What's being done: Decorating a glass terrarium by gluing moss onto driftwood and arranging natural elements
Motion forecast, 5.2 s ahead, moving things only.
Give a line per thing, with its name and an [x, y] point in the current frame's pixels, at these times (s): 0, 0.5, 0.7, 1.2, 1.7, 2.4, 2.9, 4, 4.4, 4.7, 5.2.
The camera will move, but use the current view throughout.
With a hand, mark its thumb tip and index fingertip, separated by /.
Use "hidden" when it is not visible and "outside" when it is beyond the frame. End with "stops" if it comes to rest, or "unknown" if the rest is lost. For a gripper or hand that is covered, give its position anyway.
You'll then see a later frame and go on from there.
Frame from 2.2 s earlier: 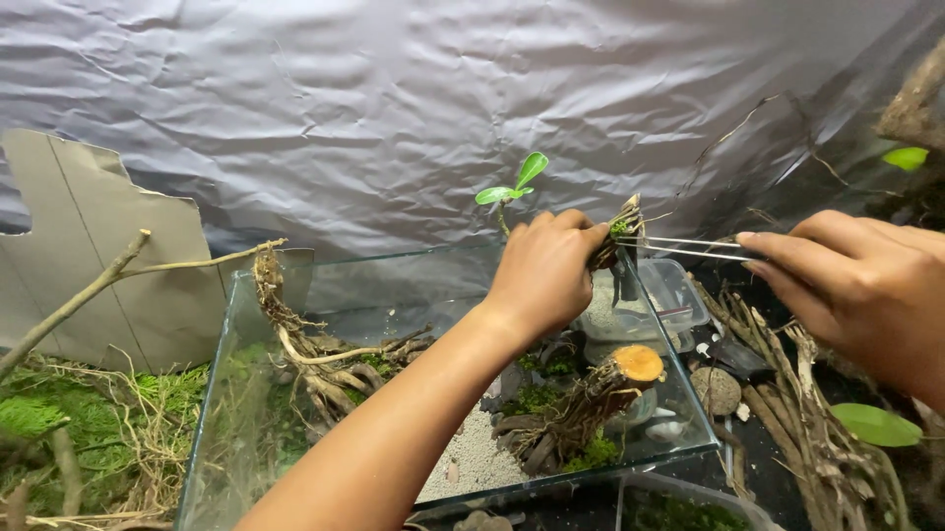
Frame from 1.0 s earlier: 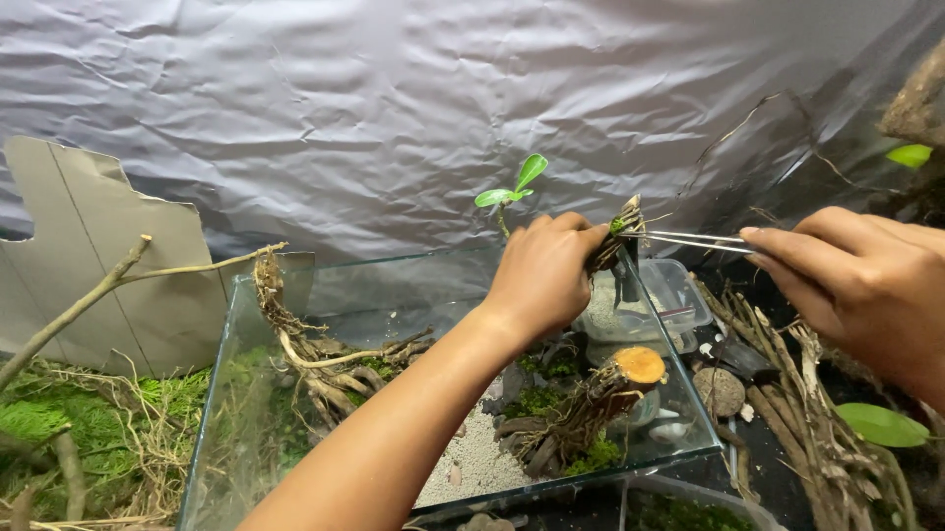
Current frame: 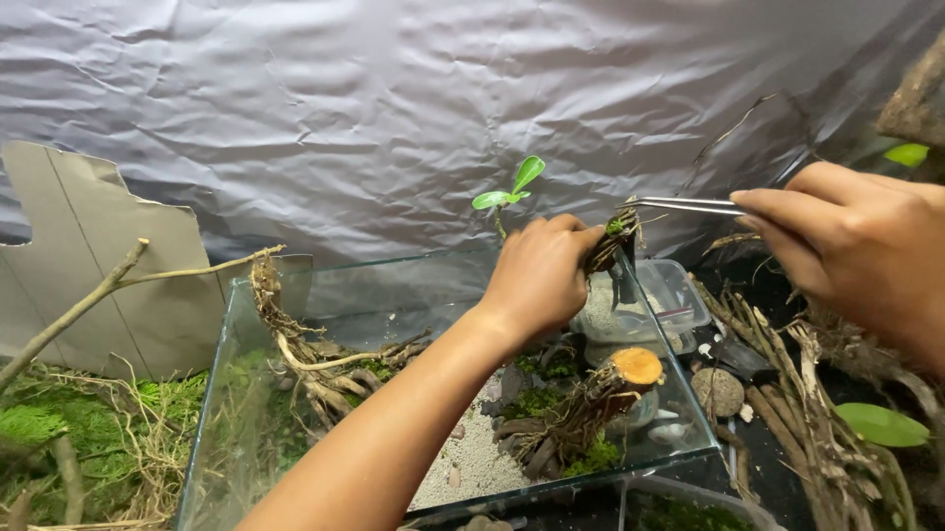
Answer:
long metal tweezers: [712, 207] [713, 219] [716, 221] [724, 221] [725, 220] [720, 224] [726, 235] [718, 228] [722, 222] [736, 216] [802, 285]
left hand: [565, 270]/[602, 229] [567, 270]/[601, 233] [566, 271]/[599, 228] [567, 269]/[606, 225] [567, 263]/[600, 226] [573, 260]/[607, 221] [577, 264]/[610, 223] [563, 253]/[594, 211] [571, 267]/[599, 222] [574, 262]/[616, 245] [568, 261]/[599, 223]
right hand: [743, 215]/[736, 193] [744, 229]/[736, 206] [743, 230]/[736, 205] [764, 234]/[754, 209] [763, 231]/[753, 207] [755, 237]/[745, 214] [765, 251]/[755, 226] [747, 240]/[741, 217] [762, 240]/[751, 209] [779, 237]/[769, 209] [872, 343]/[863, 298]

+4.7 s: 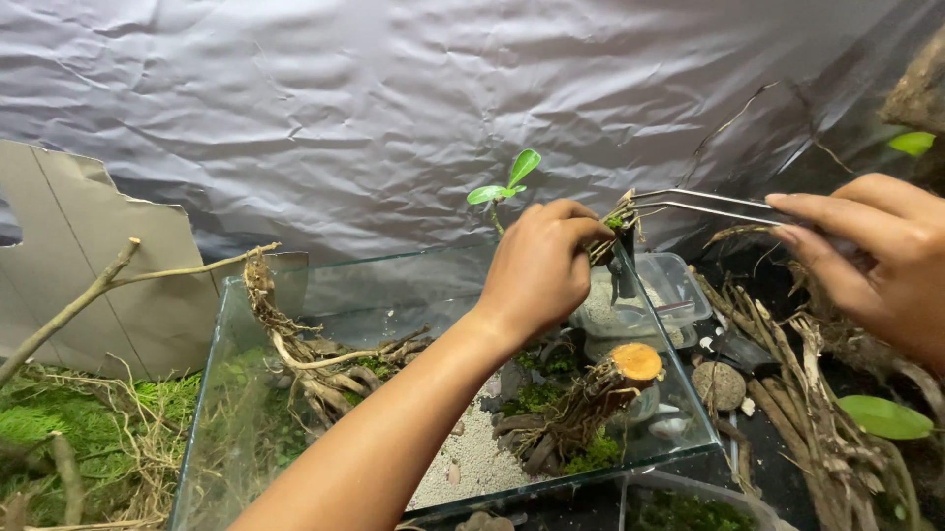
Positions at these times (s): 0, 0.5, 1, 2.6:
long metal tweezers: [735, 208] [803, 277] [815, 428] [766, 445]
left hand: [570, 256]/[613, 238] [565, 255]/[596, 216] [566, 263]/[603, 214] [551, 248]/[583, 230]
right hand: [780, 229]/[769, 200] [875, 335]/[866, 290] [851, 483]/[860, 450] [798, 497]/[794, 448]

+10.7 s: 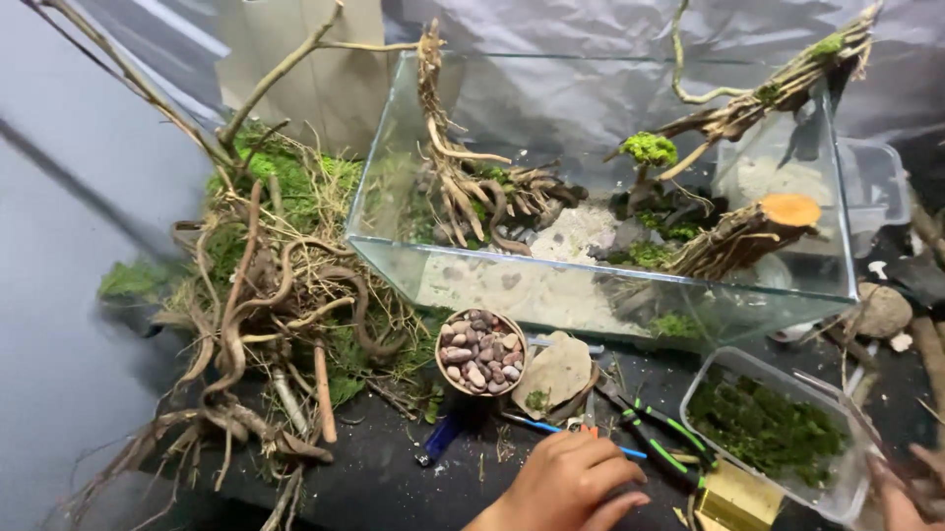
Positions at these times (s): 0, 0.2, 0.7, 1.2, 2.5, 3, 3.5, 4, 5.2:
long metal tweezers: [859, 423] [869, 450] [889, 425] [895, 446] [910, 473] [938, 489] [939, 486] [929, 491] [939, 491]
dark green moss clump: [738, 413] [738, 413] [738, 413] [738, 413] [789, 413] [779, 423] [777, 423] [775, 423] [784, 421]
left hand: [646, 492]/[635, 474] [649, 494]/[634, 476] [676, 467]/[665, 455] [694, 403]/[713, 399] [773, 413]/[784, 391] [769, 413]/[769, 391] [764, 429]/[761, 406] [761, 438]/[754, 414] [776, 433]/[768, 410]
right hand: [890, 465]/[908, 436] [859, 464]/[881, 443] [903, 465]/[917, 444] [905, 489]/[924, 454] [919, 511]/[938, 483] outside outside outside outside

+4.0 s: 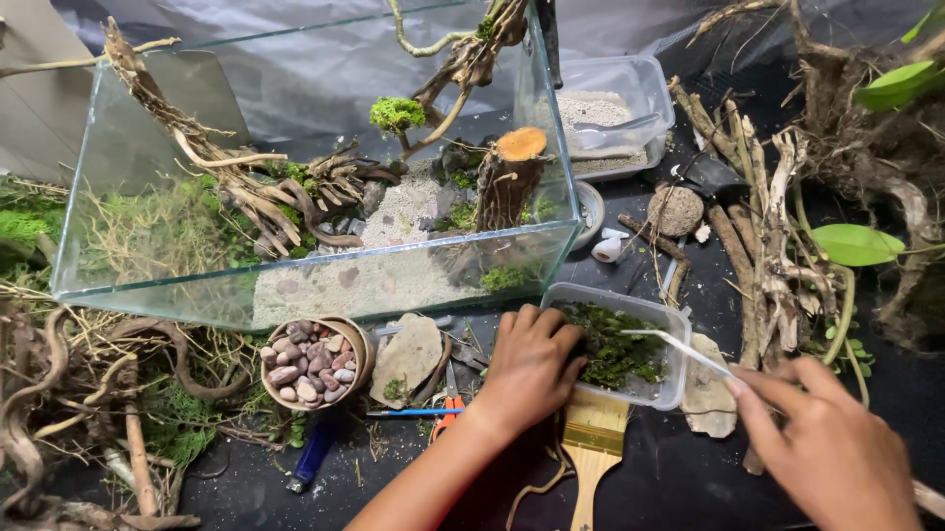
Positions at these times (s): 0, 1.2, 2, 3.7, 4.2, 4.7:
long metal tweezers: [712, 364] [726, 361] [733, 373] hidden hidden [692, 154]
dark green moss clump: [598, 342] [599, 339] [637, 343] [394, 174] [431, 170] [441, 167]
left hand: [582, 361]/[574, 340] [585, 354]/[579, 334] [626, 353]/[622, 321] [389, 186]/[391, 165] [414, 161]/[403, 151] [424, 159]/[425, 136]
right hand: [736, 393]/[739, 376] [739, 387]/[735, 358] [754, 408]/[746, 370] unknown

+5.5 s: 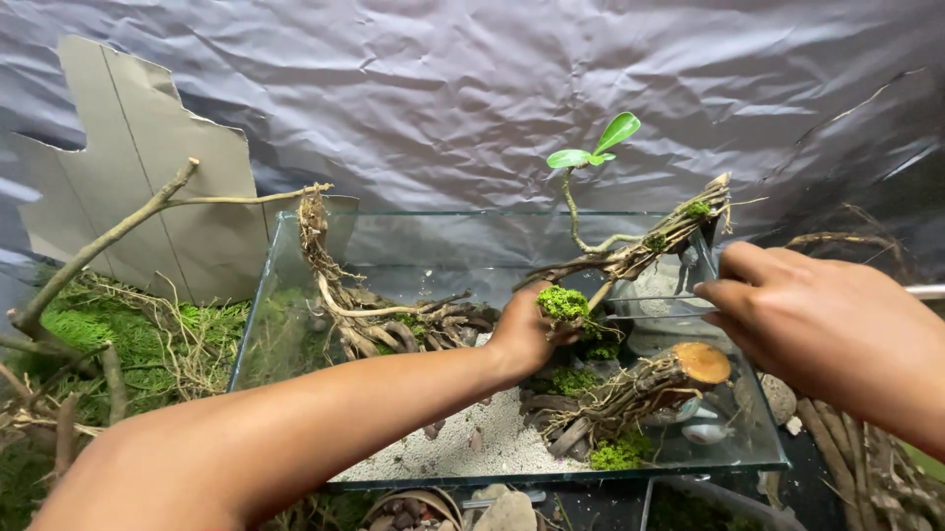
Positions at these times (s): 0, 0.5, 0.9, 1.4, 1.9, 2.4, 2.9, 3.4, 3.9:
long metal tweezers: [691, 304] [678, 302] [675, 304] [674, 296] [650, 298] [636, 298] [638, 295] stops
left hand: [552, 337]/[558, 283] [568, 330]/[573, 291] [557, 340]/[574, 293] [564, 342]/[575, 316] [578, 348]/[572, 352] [565, 346]/[556, 361] [573, 346]/[565, 356] stops
right hand: [729, 324]/[748, 322] [741, 326]/[732, 319] [742, 328]/[732, 324] [736, 311]/[722, 312] [696, 326]/[707, 343] [682, 323]/[688, 336] [683, 322]/[693, 336] [683, 330]/[699, 342] [675, 325]/[687, 335]

